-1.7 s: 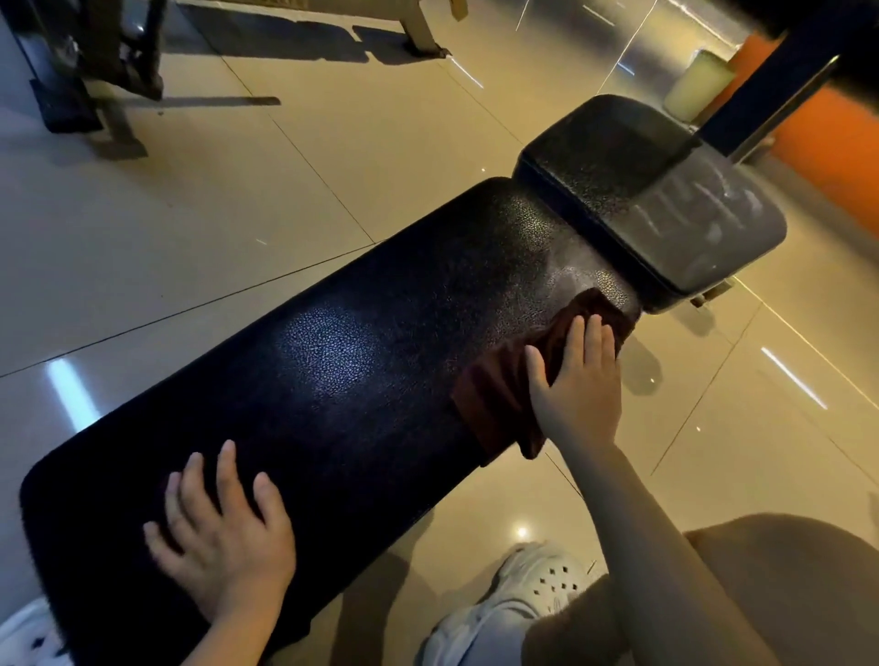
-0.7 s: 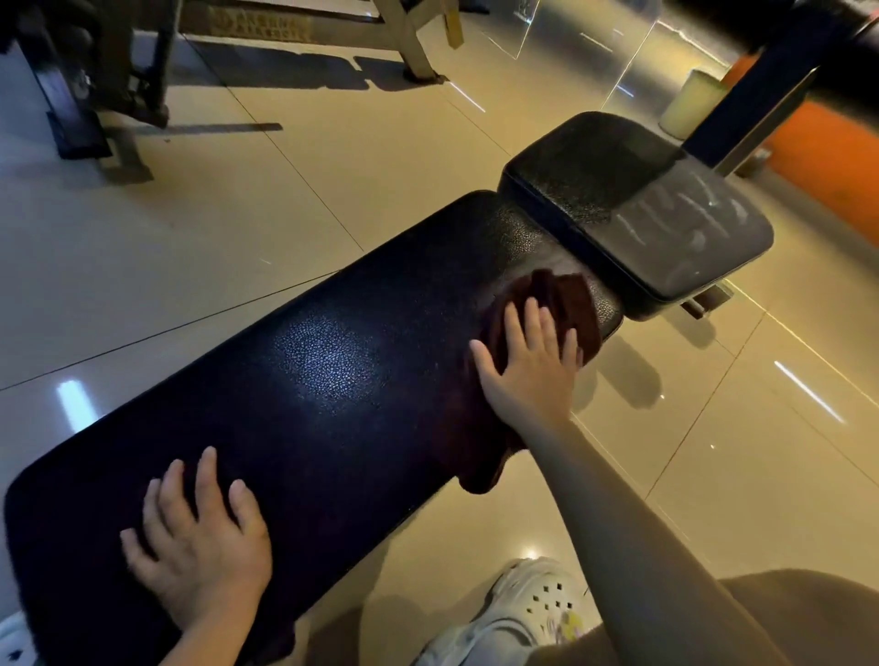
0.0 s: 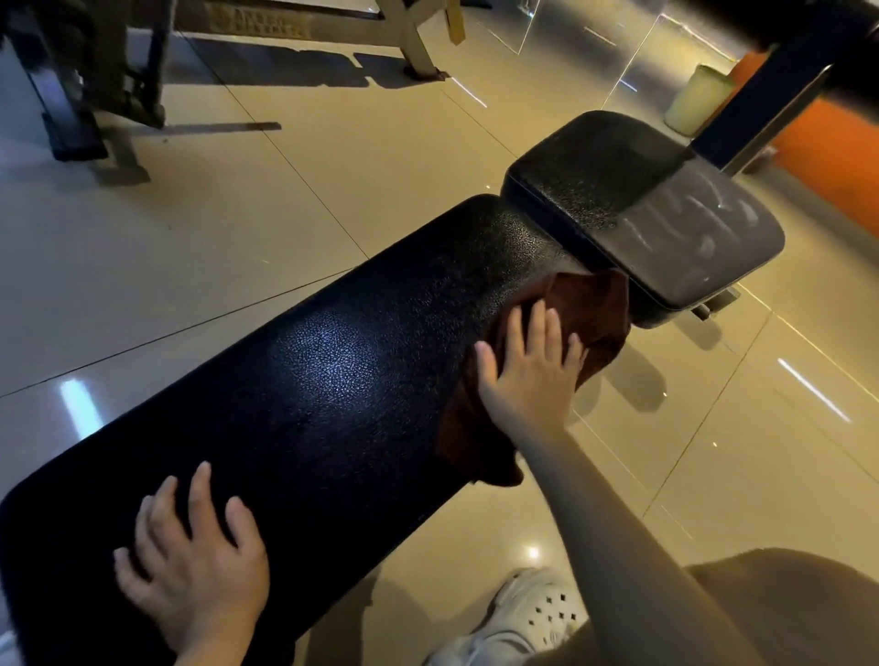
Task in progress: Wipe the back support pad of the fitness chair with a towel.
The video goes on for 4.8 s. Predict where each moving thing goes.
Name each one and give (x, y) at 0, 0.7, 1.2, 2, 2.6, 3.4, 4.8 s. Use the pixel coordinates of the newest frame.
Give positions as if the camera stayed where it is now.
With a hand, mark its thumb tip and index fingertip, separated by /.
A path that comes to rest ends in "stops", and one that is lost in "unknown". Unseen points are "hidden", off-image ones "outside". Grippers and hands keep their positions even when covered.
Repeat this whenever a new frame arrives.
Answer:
dark reddish-brown towel: (529, 364) (532, 364) (516, 385) (469, 420) (510, 358) (506, 401) (448, 362)
right hand: (482, 342)/(515, 315) (517, 298)/(571, 279) (501, 345)/(548, 309) (421, 414)/(456, 368) (484, 319)/(496, 281) (534, 357)/(564, 341) (424, 305)/(461, 276)

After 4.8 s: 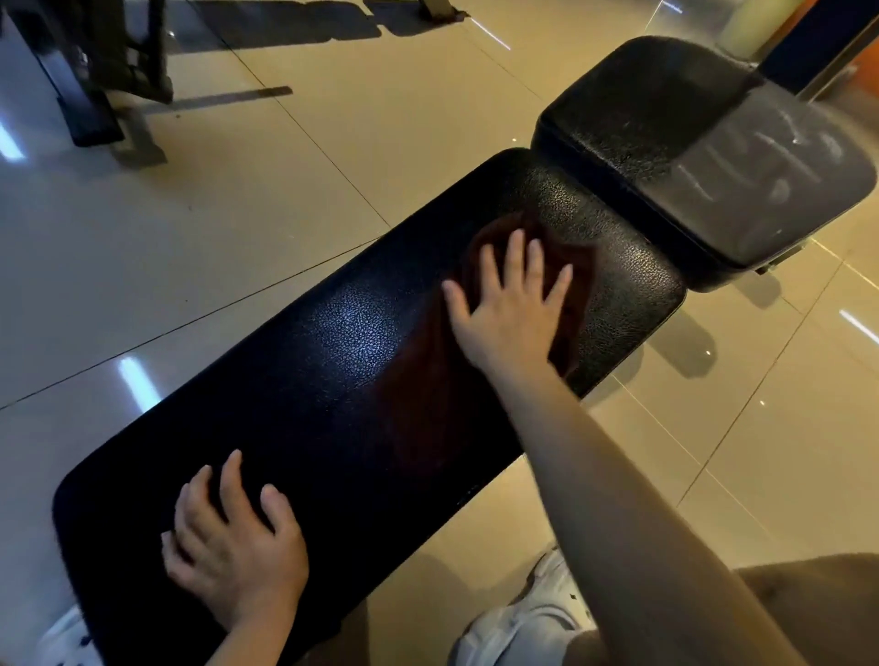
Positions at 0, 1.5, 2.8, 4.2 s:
dark reddish-brown towel: (478, 341) (479, 458) (442, 483) (460, 475)
right hand: (450, 281)/(489, 246) (498, 422)/(567, 415) (479, 450)/(517, 434) (496, 437)/(534, 423)

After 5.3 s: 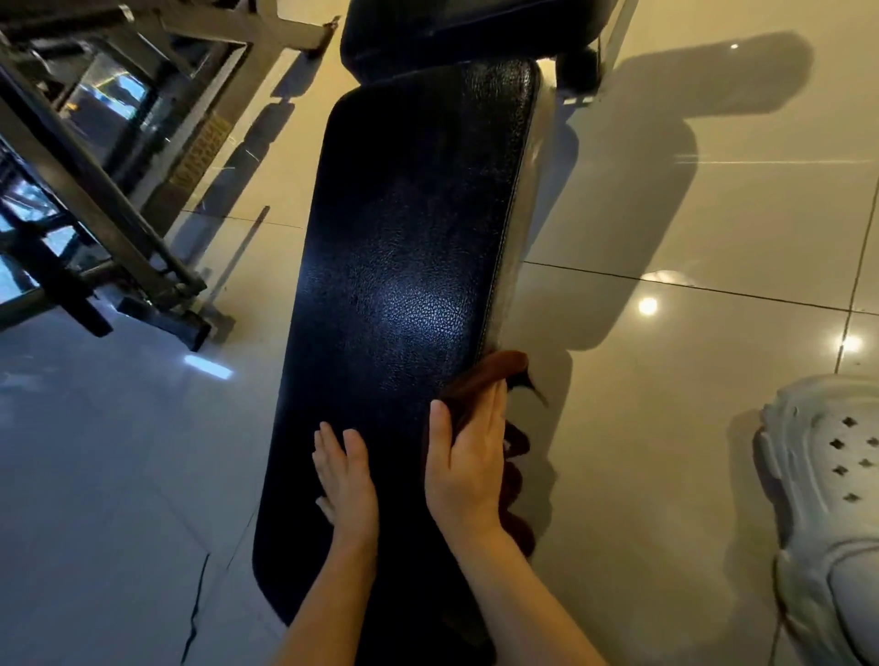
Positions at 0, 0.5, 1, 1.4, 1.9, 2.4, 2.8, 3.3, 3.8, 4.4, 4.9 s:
dark reddish-brown towel: (483, 419) (497, 362) (524, 210) (510, 275) (525, 255) (533, 265) (561, 180) (572, 182) (575, 150) (571, 164) (539, 338)
left hand: (345, 421)/(320, 415) (350, 430)/(323, 417) (356, 431)/(318, 419) (354, 434)/(318, 420) (354, 432)/(319, 420) (365, 428)/(318, 420) (368, 425)/(319, 421) stops
right hand: (435, 394)/(484, 357) (443, 347)/(491, 310) (474, 183)/(541, 128) (462, 256)/(523, 198) (465, 259)/(517, 208) (482, 257)/(514, 227) (518, 142)/(546, 125) (513, 160)/(539, 132) (523, 123)/(548, 91) (528, 118)/(545, 95) (492, 337)/(504, 296)

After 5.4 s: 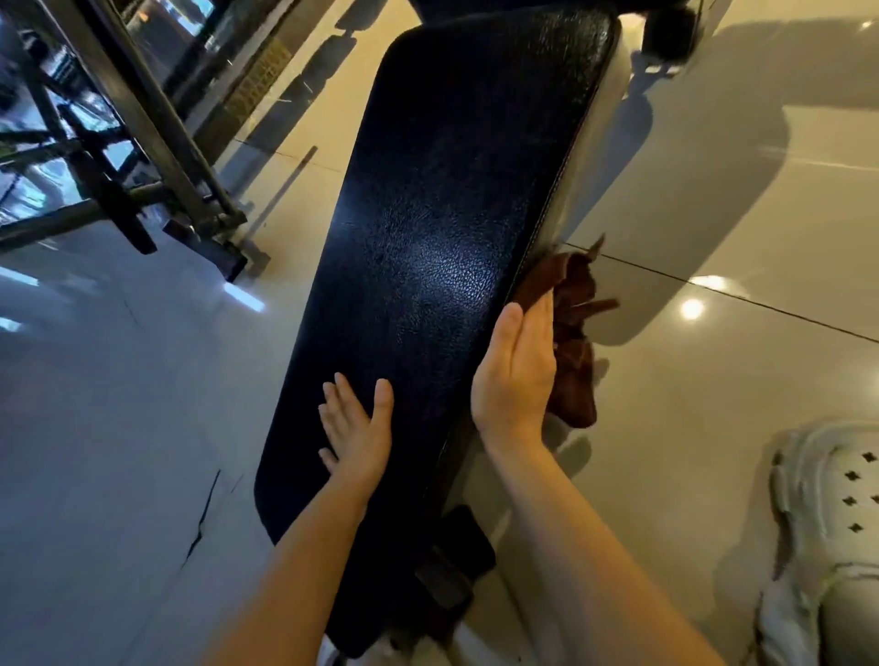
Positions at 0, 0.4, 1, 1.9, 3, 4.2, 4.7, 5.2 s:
dark reddish-brown towel: (563, 336) (550, 356) (494, 430) outside outside (453, 416) (452, 346) (529, 141)
left hand: (377, 381)/(336, 371) (379, 379)/(337, 369) (383, 403)/(347, 379) outside outside (397, 385)/(374, 377) (413, 265)/(367, 246) (513, 3)/outside
right hand: (518, 306)/(541, 275) (505, 313)/(533, 274) (501, 372)/(480, 349) unknown

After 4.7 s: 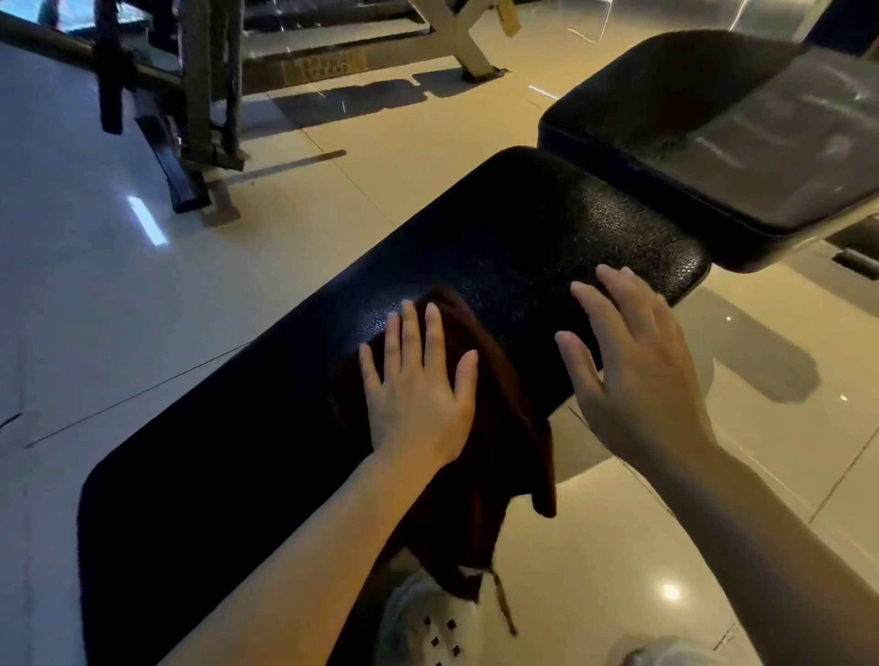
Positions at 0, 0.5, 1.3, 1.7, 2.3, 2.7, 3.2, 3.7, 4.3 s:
dark reddish-brown towel: (460, 433) (587, 290) (589, 297) (613, 304) (573, 374) (571, 288) (611, 316) (606, 305) (589, 360)
left hand: (470, 341)/(423, 294) (637, 193)/(611, 155) (646, 216)/(612, 167) (691, 306)/(706, 228) (636, 346)/(650, 286) (613, 186)/(613, 150) (689, 274)/(690, 219) (493, 313)/(472, 274) (477, 310)/(472, 280)
right hand: (564, 331)/(578, 288) (679, 254)/(691, 209) (701, 267)/(704, 216) (743, 253)/(750, 212) (675, 346)/(692, 292) (715, 311)/(726, 255) (733, 256)/(745, 205) (569, 246)/(581, 192) (558, 364)/(562, 325)

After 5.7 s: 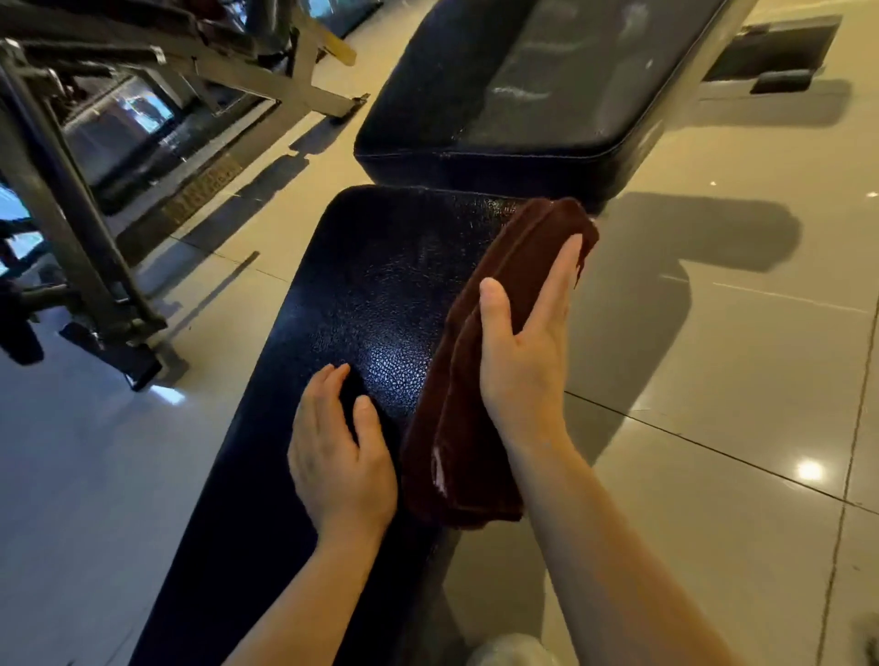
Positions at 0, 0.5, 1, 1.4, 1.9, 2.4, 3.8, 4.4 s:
dark reddish-brown towel: (488, 364) (482, 405) (489, 466) (509, 362) (478, 510) (527, 292) (489, 449) (394, 551)
left hand: (359, 399)/(344, 361) (359, 401)/(339, 359) (363, 396)/(341, 359) (358, 398)/(339, 359) (364, 398)/(339, 359) (361, 395)/(340, 359) (327, 407)/(332, 376) outside
right hand: (490, 278)/(578, 235) (487, 302)/(565, 263) (452, 441)/(529, 380) (506, 287)/(570, 257) (420, 525)/(505, 454) (556, 227)/(580, 219) (421, 441)/(490, 376) (299, 627)/(315, 519)

